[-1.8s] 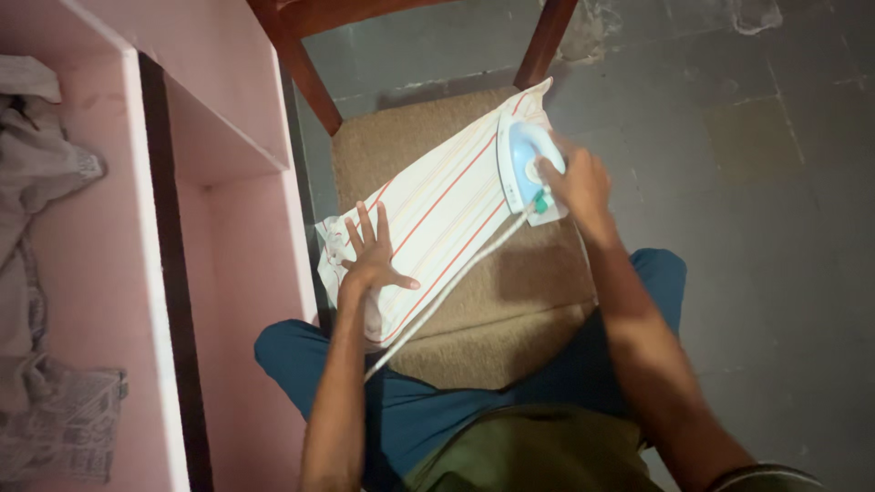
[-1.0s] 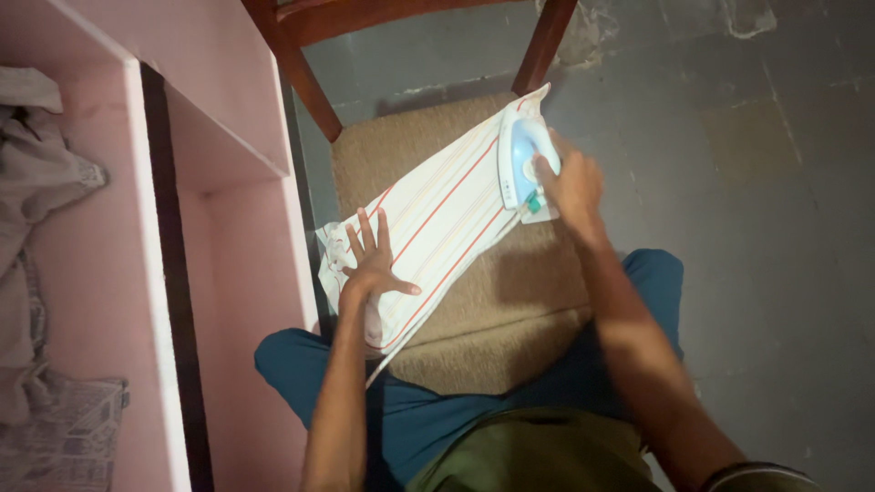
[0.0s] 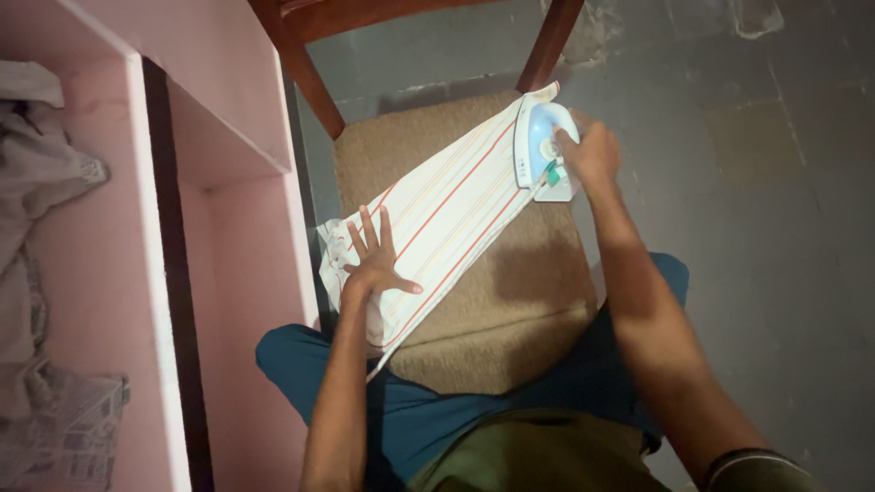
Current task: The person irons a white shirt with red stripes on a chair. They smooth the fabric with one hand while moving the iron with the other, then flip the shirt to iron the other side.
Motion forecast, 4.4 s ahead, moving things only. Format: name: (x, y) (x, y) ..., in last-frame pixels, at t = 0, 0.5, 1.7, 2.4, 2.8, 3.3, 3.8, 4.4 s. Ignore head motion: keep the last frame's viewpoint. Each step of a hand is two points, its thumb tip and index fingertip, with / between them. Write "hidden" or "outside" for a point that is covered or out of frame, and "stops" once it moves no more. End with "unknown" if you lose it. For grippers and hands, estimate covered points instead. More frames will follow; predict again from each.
blue and white iron: (544, 149) (538, 163) (504, 171) (478, 182) (469, 208) (454, 225) (443, 230) (437, 235)
right hand: (556, 133)/(571, 113) (550, 156)/(565, 131) (516, 166)/(523, 135) (492, 178)/(495, 145) (479, 204)/(484, 171) (467, 224)/(470, 191) (452, 229)/(453, 194) (443, 235)/(446, 199)

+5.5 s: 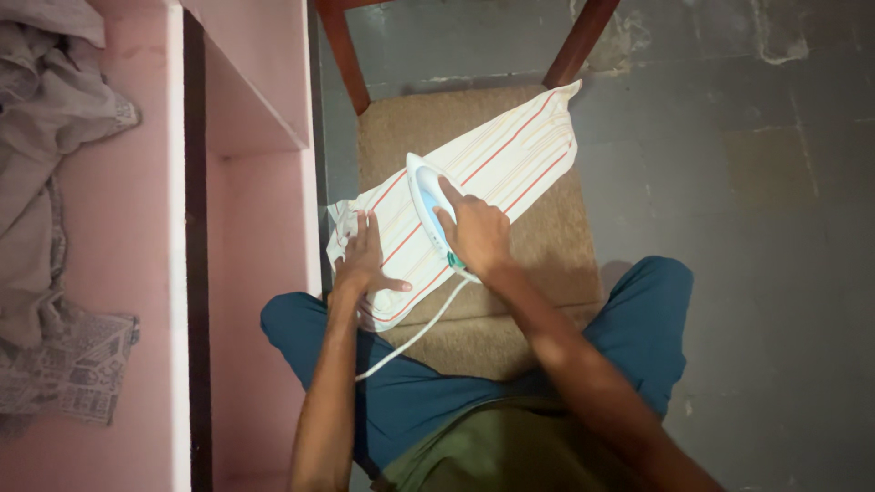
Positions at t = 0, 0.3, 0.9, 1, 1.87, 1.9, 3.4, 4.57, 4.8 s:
blue and white iron: (435, 209) (431, 224) (440, 237) (440, 236) (407, 234) (404, 232) (385, 260) (410, 239) (430, 253)
left hand: (406, 295)/(369, 212) (387, 219)/(379, 205) (428, 209)/(401, 185) (433, 206)/(408, 183) (393, 206)/(376, 184) (389, 203)/(373, 182) (369, 233)/(353, 215) (400, 210)/(383, 192) (423, 226)/(402, 207)
right hand: (439, 213)/(445, 179) (432, 228)/(437, 192) (494, 187)/(491, 177) (496, 181)/(506, 157) stops

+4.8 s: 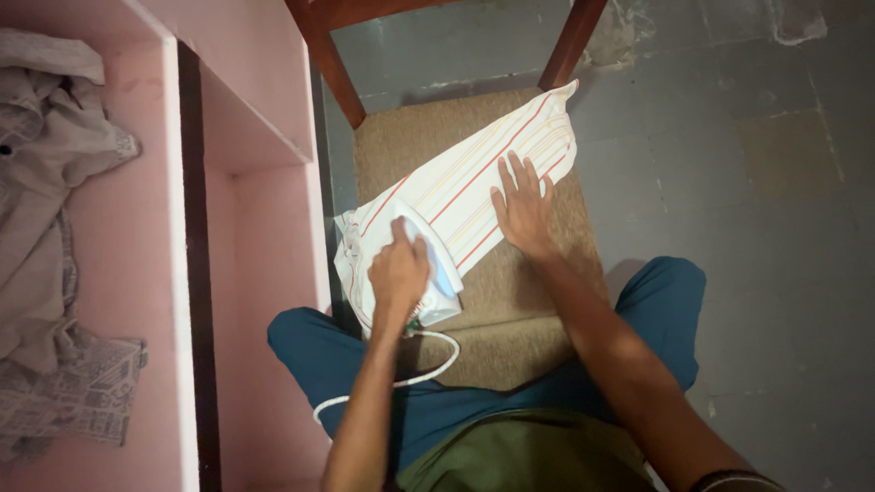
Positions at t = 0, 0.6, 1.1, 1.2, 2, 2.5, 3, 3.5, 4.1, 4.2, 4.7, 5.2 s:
blue and white iron: (428, 264) (447, 239) (435, 223) (437, 221) (467, 218) (480, 209) (498, 201) (507, 188) (518, 174) (523, 177) (533, 167) (540, 157)
left hand: (419, 238)/(398, 219) (439, 194)/(421, 182) (400, 224)/(383, 200) stops
right hand: (495, 193)/(505, 160) (468, 205)/(473, 188) (432, 228)/(444, 184) (437, 228)/(447, 184) (471, 219)/(478, 179) (484, 204)/(493, 167) (504, 199)/(515, 163) (511, 180)/(524, 147) (523, 165)/(534, 136) (529, 169)/(540, 140) (539, 157)/(551, 129) (549, 146)/(560, 122)

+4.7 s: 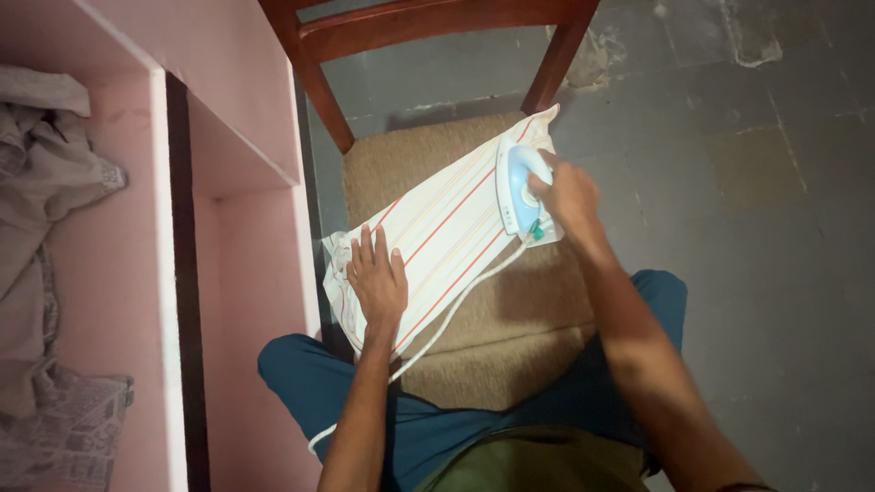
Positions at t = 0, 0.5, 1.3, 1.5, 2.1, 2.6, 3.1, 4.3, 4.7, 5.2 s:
blue and white iron: (524, 189) (530, 178) (546, 173) (549, 166) (557, 168) (561, 172) (522, 188) (482, 201) (473, 233) (457, 230)
right hand: (529, 179)/(540, 151) (538, 168)/(547, 144) (557, 163)/(565, 145) (556, 152)/(561, 135) (568, 150)/(575, 135) (573, 159)/(578, 144) (528, 179)/(533, 149) (486, 192)/(492, 159) (476, 226)/(481, 193) (456, 225)/(461, 191)

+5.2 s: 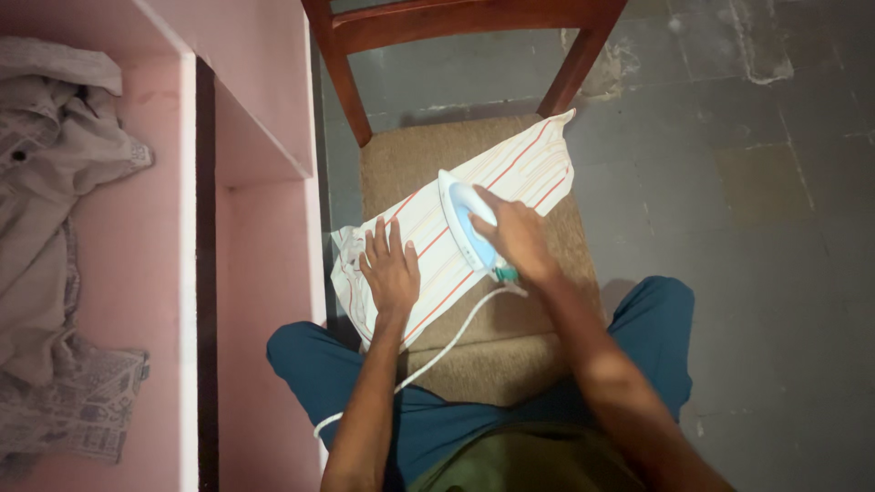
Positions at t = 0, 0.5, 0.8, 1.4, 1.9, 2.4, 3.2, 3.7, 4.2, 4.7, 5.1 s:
blue and white iron: (472, 224) (455, 220) (454, 241) (452, 253) (443, 243) (435, 241) (432, 258) (426, 268) (421, 262) (419, 266) (419, 284)
left hand: (409, 246)/(392, 222) (407, 245)/(390, 221) (408, 245)/(391, 221) (407, 245)/(390, 221) (402, 241)/(396, 226) (426, 214)/(414, 202) (429, 246)/(400, 210) (420, 251)/(400, 231) (412, 238)/(390, 219) (405, 240)/(386, 221) (406, 265)/(385, 243)
right hand: (471, 219)/(478, 186) (453, 217)/(460, 184) (453, 237)/(461, 203) (450, 252)/(460, 218) (437, 242)/(447, 208) (433, 220)/(434, 207) (522, 210)/(543, 187) stops

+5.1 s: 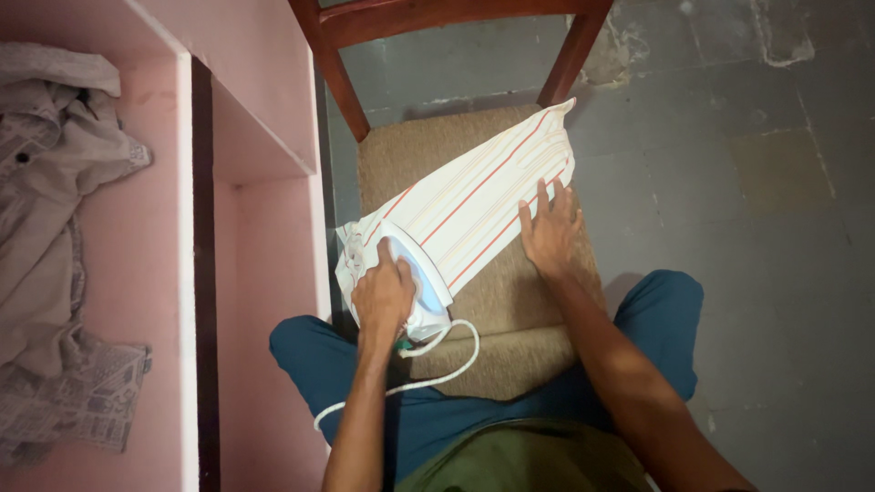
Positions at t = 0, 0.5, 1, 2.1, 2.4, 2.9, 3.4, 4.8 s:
blue and white iron: (416, 279) (396, 278) (394, 271) (436, 263) (444, 247) (443, 254) (452, 237) (492, 194)
left hand: (401, 260)/(381, 238) (378, 250)/(362, 235) (371, 243)/(356, 229) (425, 235)/(403, 219) (440, 215)/(410, 200) (397, 226)/(386, 206) (406, 241)/(388, 217) (406, 239)/(388, 215)
right hand: (522, 204)/(543, 182) (522, 204)/(544, 182) (522, 203)/(543, 181) (523, 201)/(544, 179) (521, 203)/(540, 183) (439, 253)/(448, 219) (455, 238)/(463, 202) (497, 186)/(508, 158)

